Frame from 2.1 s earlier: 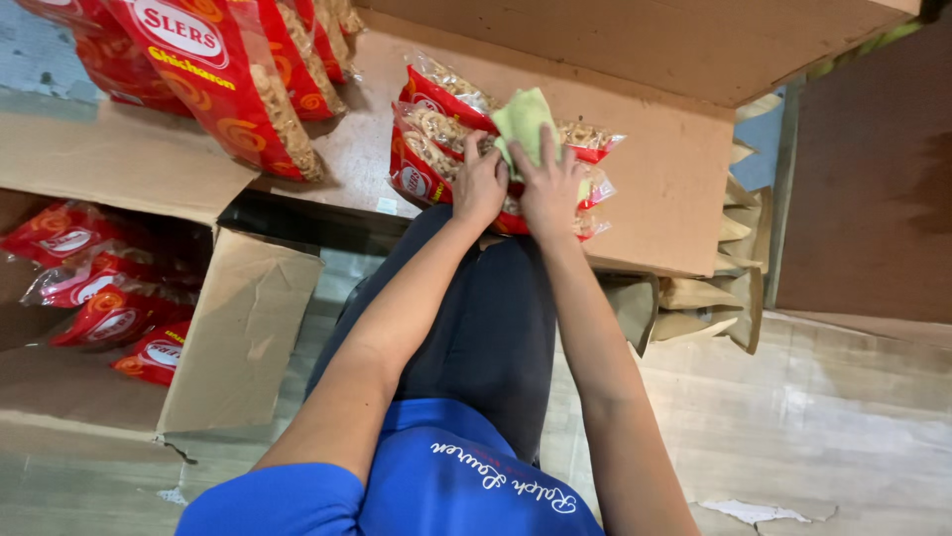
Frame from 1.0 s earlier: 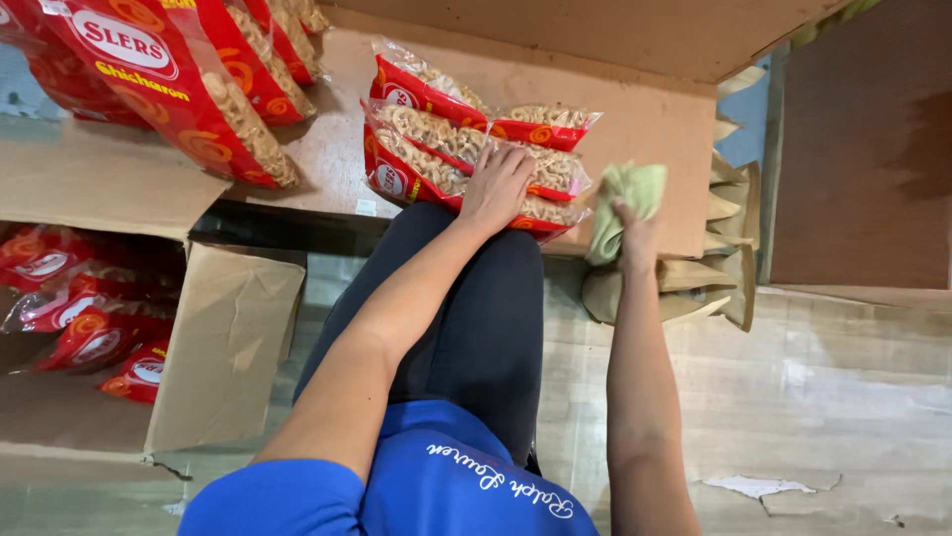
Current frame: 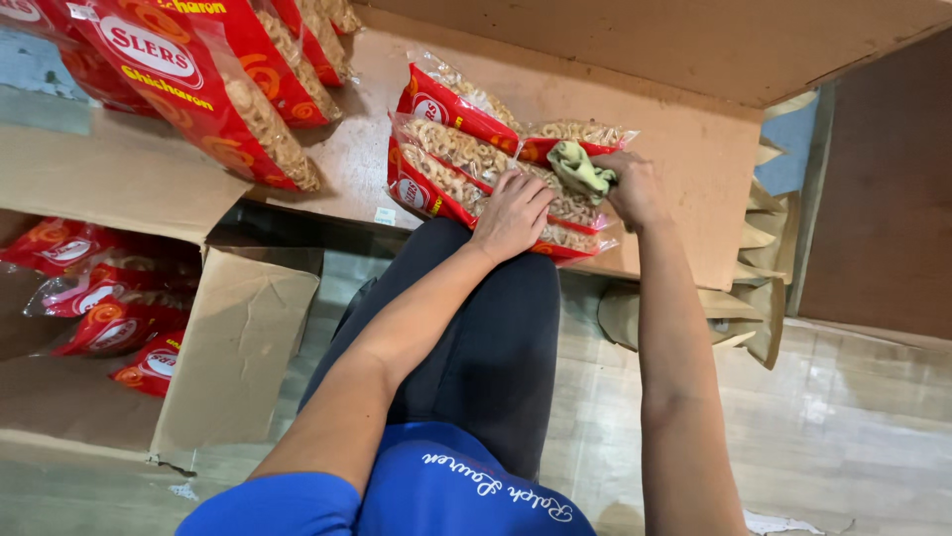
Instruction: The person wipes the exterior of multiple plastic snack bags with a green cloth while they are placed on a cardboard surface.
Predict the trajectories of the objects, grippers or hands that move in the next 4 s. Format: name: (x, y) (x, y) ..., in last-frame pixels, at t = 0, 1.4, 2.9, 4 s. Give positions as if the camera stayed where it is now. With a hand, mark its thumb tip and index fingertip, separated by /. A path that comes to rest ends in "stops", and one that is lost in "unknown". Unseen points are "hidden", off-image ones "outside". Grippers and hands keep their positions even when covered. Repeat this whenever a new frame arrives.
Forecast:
green cloth: (580, 168) (627, 205) (611, 137) (628, 182)
left hand: (561, 209)/(565, 198) (564, 178)/(579, 146) (569, 202)/(581, 156) (574, 209)/(582, 157)
right hand: (610, 183)/(575, 161) (621, 194)/(624, 184) (593, 132)/(606, 147) (661, 221)/(626, 195)

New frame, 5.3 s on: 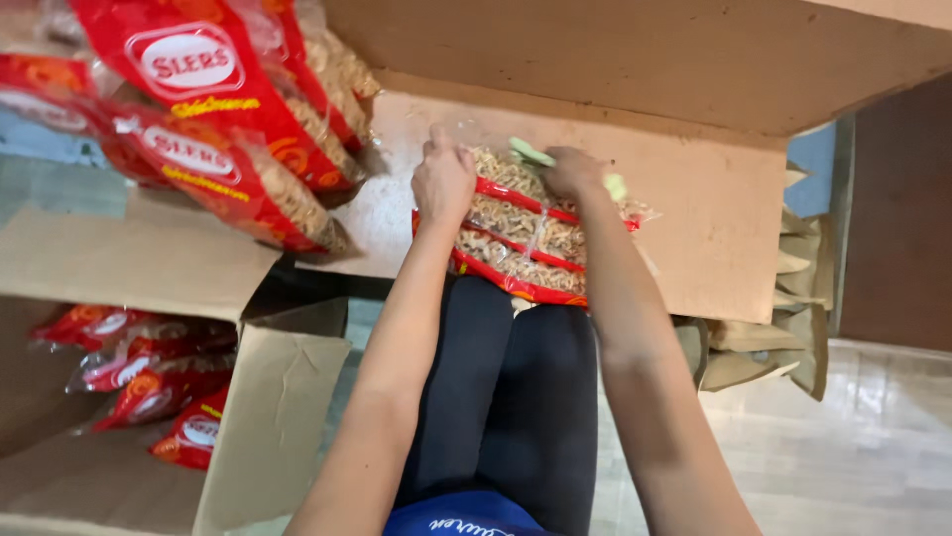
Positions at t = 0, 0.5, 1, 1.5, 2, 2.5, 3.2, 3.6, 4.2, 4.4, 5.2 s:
green cloth: (538, 156) (469, 137) (638, 187) (673, 232) (691, 230) (689, 237) (750, 222) (700, 260) (606, 206) (588, 199) (609, 190)
bundle of red and clear snack bags: (524, 226) (542, 233) (549, 239) (550, 253) (555, 251) (552, 248) (582, 218) (554, 247) (523, 237) stops
left hand: (466, 150)/(446, 130) (464, 162)/(451, 149) (477, 164)/(451, 173) (499, 187)/(475, 231) (499, 181)/(477, 206) (499, 177)/(471, 191) (481, 182)/(455, 141) (476, 252)/(435, 187) (423, 217)/(424, 225) (421, 219)/(421, 229) (412, 218)/(416, 224)
right hand: (532, 171)/(532, 159) (470, 151)/(467, 140) (621, 201)/(636, 203) (639, 219)/(666, 239) (670, 224)/(637, 249) (672, 232)/(633, 257) (752, 231)/(693, 221) (682, 257)/(673, 246) (627, 268)/(614, 206) (601, 252)/(598, 190) (624, 241)/(607, 191)

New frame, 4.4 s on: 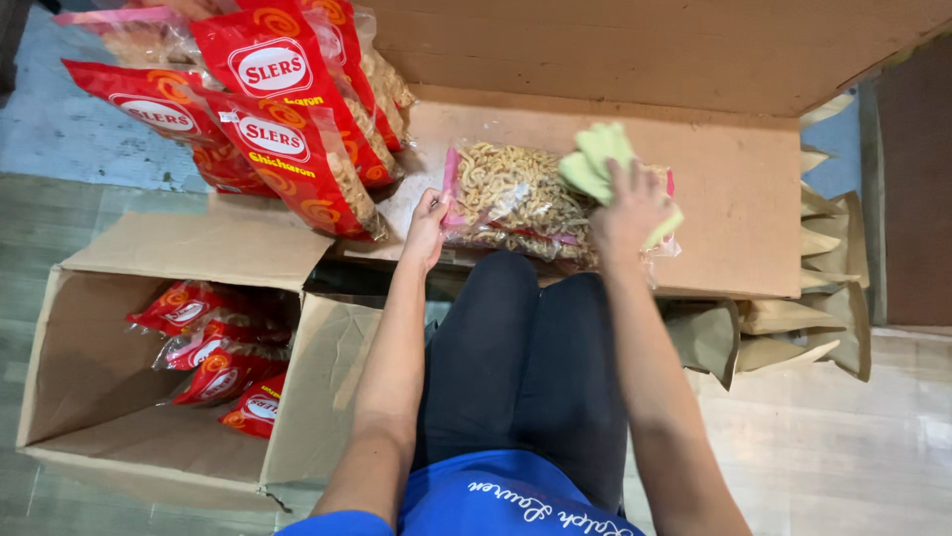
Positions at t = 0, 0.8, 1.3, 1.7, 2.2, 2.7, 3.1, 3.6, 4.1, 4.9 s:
green cloth: (601, 165) (620, 158) (637, 163) (647, 172) (694, 192) (678, 249) (647, 296) (655, 215) (563, 165) (648, 194)
bundle of red and clear snack bags: (538, 205) (541, 206) (556, 211) (562, 215) (578, 210) (573, 211) (571, 209) (557, 216) (560, 220) (554, 228)
left hand: (454, 191)/(454, 199) (445, 193)/(449, 199) (606, 187)/(609, 149) (627, 202)/(617, 179) (668, 225)/(641, 168) (665, 222)/(637, 168) (656, 223)/(628, 173) (632, 243)/(620, 192) (626, 257)/(618, 215) (622, 262)/(609, 213)
right hand: (616, 214)/(609, 155) (637, 203)/(618, 159) (658, 220)/(647, 167) (630, 208)/(653, 172) (678, 193)/(703, 179) (654, 266)/(676, 245) (630, 325)/(646, 305) (649, 252)/(671, 216) (557, 174)/(558, 154) (656, 202)/(624, 194)

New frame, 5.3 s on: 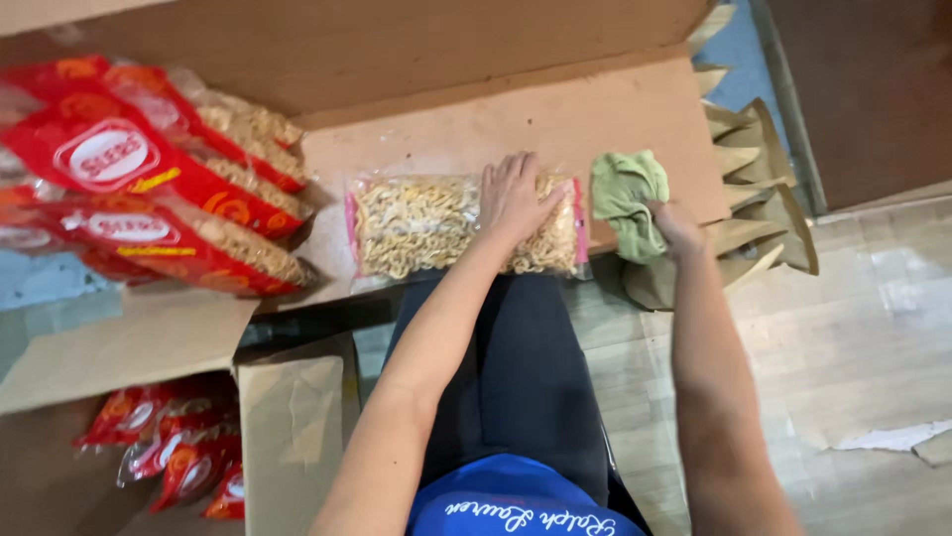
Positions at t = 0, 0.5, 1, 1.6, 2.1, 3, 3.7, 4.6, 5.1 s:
green cloth: (629, 199) (549, 155) (590, 263) (587, 170) (587, 242) (500, 157) (589, 201) (509, 205) (450, 219)
bundle of red and clear snack bags: (464, 225) (473, 224) (471, 219) (469, 220) (466, 220) (457, 221) (464, 221) (440, 213) (450, 222)
left hand: (577, 192)/(544, 157) (583, 219)/(563, 187) (561, 209)/(548, 193) (581, 217)/(547, 192) (579, 219)/(546, 180) (563, 257)/(530, 206) (565, 259)/(530, 207) (544, 219)/(506, 187) (486, 227)/(493, 200)
right hand: (633, 201)/(644, 200) (541, 197)/(552, 191) (558, 271)/(550, 241) (576, 195)/(585, 171) (569, 266)/(570, 237) (530, 173)/(495, 159) (564, 230)/(563, 215) (538, 268)/(522, 218) (524, 216)/(517, 186)

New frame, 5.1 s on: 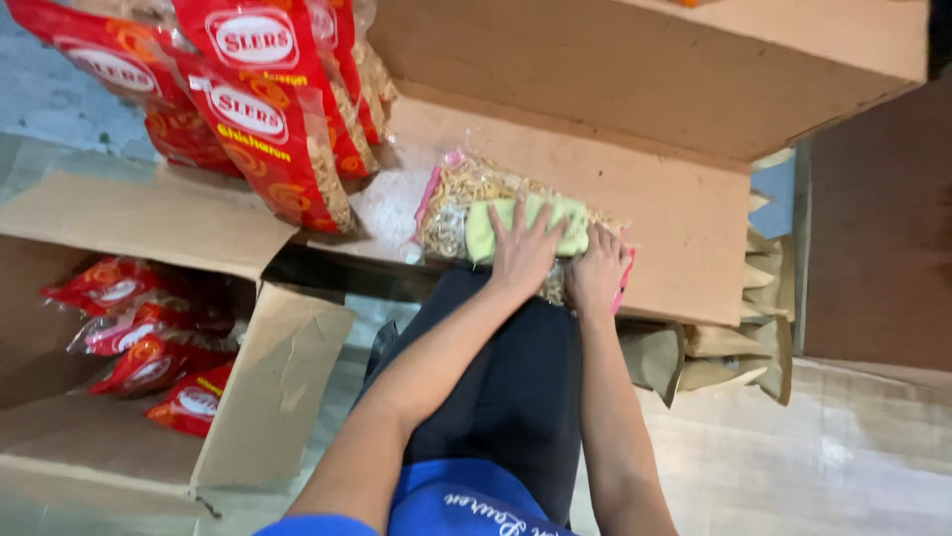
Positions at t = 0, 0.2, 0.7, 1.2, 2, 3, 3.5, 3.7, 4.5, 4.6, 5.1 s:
green cloth: (524, 228) (513, 200) (466, 166) (531, 211) (468, 141) (393, 258) (504, 252) (482, 234) (512, 249) (509, 251) (428, 242)
left hand: (553, 248)/(570, 227) (539, 208)/(551, 198) (493, 166)/(491, 168) (573, 212)/(575, 204) (473, 155)/(468, 140) (380, 287)/(389, 272) (532, 282)/(563, 248) (497, 258)/(528, 219) (538, 276)/(570, 240) (531, 276)/(569, 248) (433, 262)/(472, 249)

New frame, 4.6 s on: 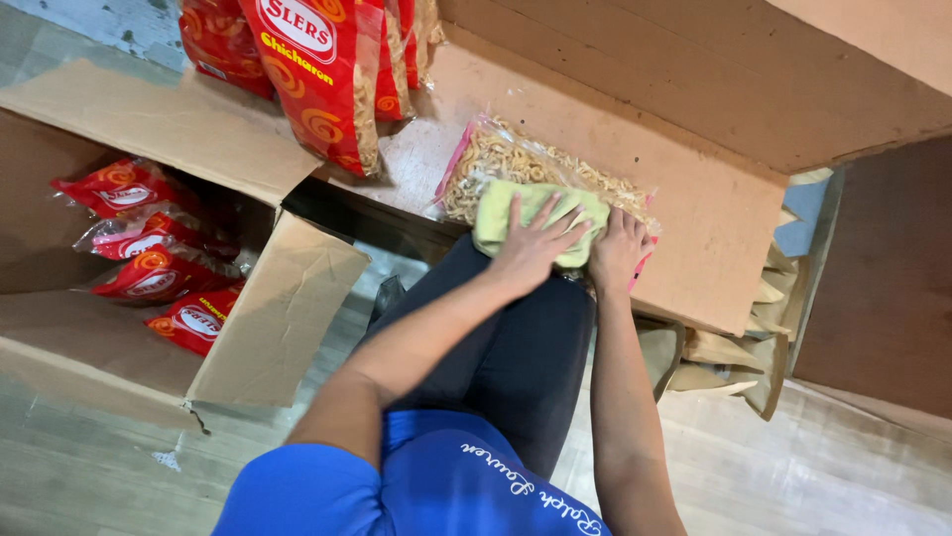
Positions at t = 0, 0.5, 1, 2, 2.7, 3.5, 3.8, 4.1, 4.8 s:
green cloth: (535, 222) (455, 198) (537, 247) (604, 235) (589, 190) (691, 226) (592, 211) (621, 228) (635, 187)
bundle of red and clear snack bags: (544, 199) (552, 201) (558, 206) (562, 204) (563, 200) (562, 211) (565, 211) (564, 208) (554, 205)
left hand: (553, 251)/(597, 229) (456, 220)/(498, 213) (528, 233)/(532, 208) (587, 198)/(586, 165) (578, 203)/(577, 175) (579, 207)/(578, 178) (572, 195)/(573, 178) (572, 198)/(575, 177) (460, 177)/(455, 191)
right hand: (607, 226)/(608, 210) (606, 224)/(604, 211) (600, 266)/(594, 242) (573, 245)/(606, 219) (594, 199)/(590, 196) (714, 221)/(721, 209) (562, 224)/(564, 193) (593, 239)/(617, 208) (641, 210)/(644, 190)

